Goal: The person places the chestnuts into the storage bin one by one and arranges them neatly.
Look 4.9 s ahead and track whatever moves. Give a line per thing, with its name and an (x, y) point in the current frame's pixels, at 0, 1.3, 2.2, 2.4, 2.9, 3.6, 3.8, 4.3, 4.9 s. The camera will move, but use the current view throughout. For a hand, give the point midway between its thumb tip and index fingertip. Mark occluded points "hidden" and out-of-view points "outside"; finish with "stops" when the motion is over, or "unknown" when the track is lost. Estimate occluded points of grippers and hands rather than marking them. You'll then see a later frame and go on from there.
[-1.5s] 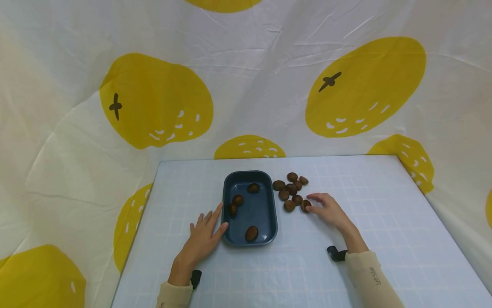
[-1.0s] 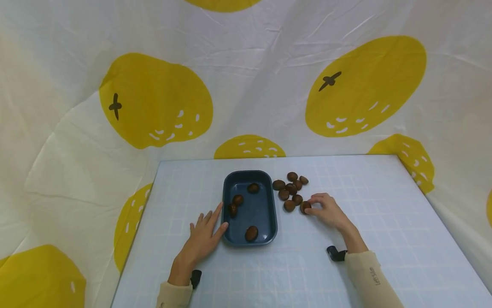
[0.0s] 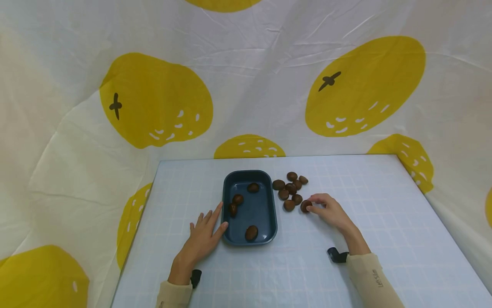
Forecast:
brown chestnut: (305, 206) (285, 192) (256, 184) (251, 185) (247, 186) (246, 203) stops
right hand: (308, 206) (286, 192) (257, 184) (252, 184) (247, 186) (245, 185) (247, 184) (268, 178) (296, 177)

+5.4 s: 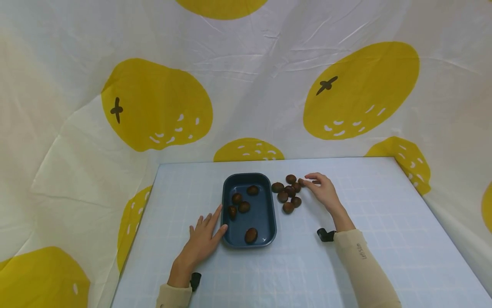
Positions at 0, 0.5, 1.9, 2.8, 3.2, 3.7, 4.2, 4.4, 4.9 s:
brown chestnut: (302, 182) (302, 182) (303, 181) (300, 183) (293, 182) (278, 178) (257, 174) (250, 175) (246, 177)
right hand: (305, 180) (305, 182) (307, 181) (304, 183) (297, 182) (282, 178) (260, 174) (252, 175) (248, 177)

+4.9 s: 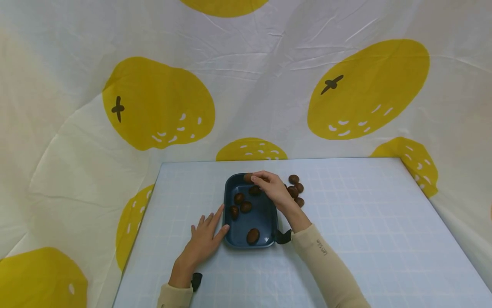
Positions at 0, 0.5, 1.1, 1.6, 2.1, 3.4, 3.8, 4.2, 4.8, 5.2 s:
brown chestnut: (248, 178) (251, 196) stops
right hand: (250, 178) (254, 177) (270, 176) (286, 182) (300, 190) (301, 203) (300, 204) (300, 204) (302, 203) (300, 199)

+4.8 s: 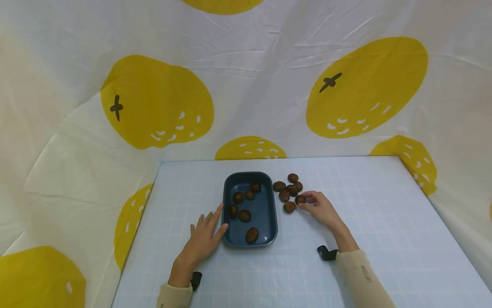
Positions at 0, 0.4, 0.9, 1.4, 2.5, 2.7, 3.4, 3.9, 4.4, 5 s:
brown chestnut: (301, 200) (299, 197) (295, 194) (286, 191) (252, 181) (248, 181) (241, 184) (242, 202) stops
right hand: (301, 201) (299, 198) (293, 195) (285, 191) (251, 183) (246, 182) (239, 185) (240, 185) (248, 181) (267, 179)

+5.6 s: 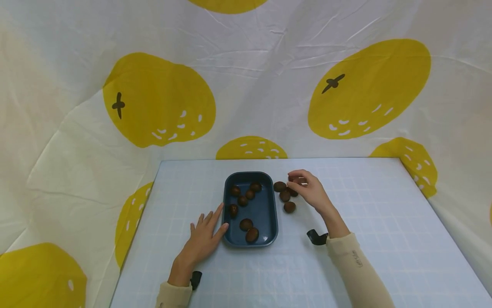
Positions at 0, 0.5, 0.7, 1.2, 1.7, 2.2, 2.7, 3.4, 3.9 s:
right hand: (288, 180) (293, 190) (295, 195) (294, 203) (291, 208) (290, 211) (291, 210) (294, 207) (293, 201)

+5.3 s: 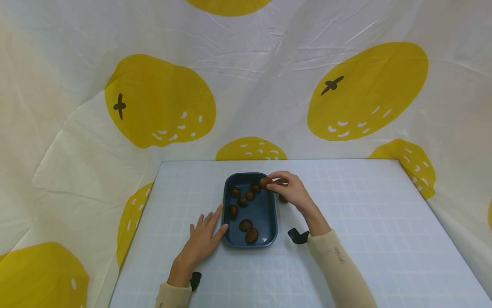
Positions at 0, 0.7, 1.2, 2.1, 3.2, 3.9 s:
brown chestnut: (265, 183) (247, 181) (246, 184) (259, 205) stops
right hand: (268, 182) (249, 181) (246, 183) (256, 178) (298, 180) (300, 186)

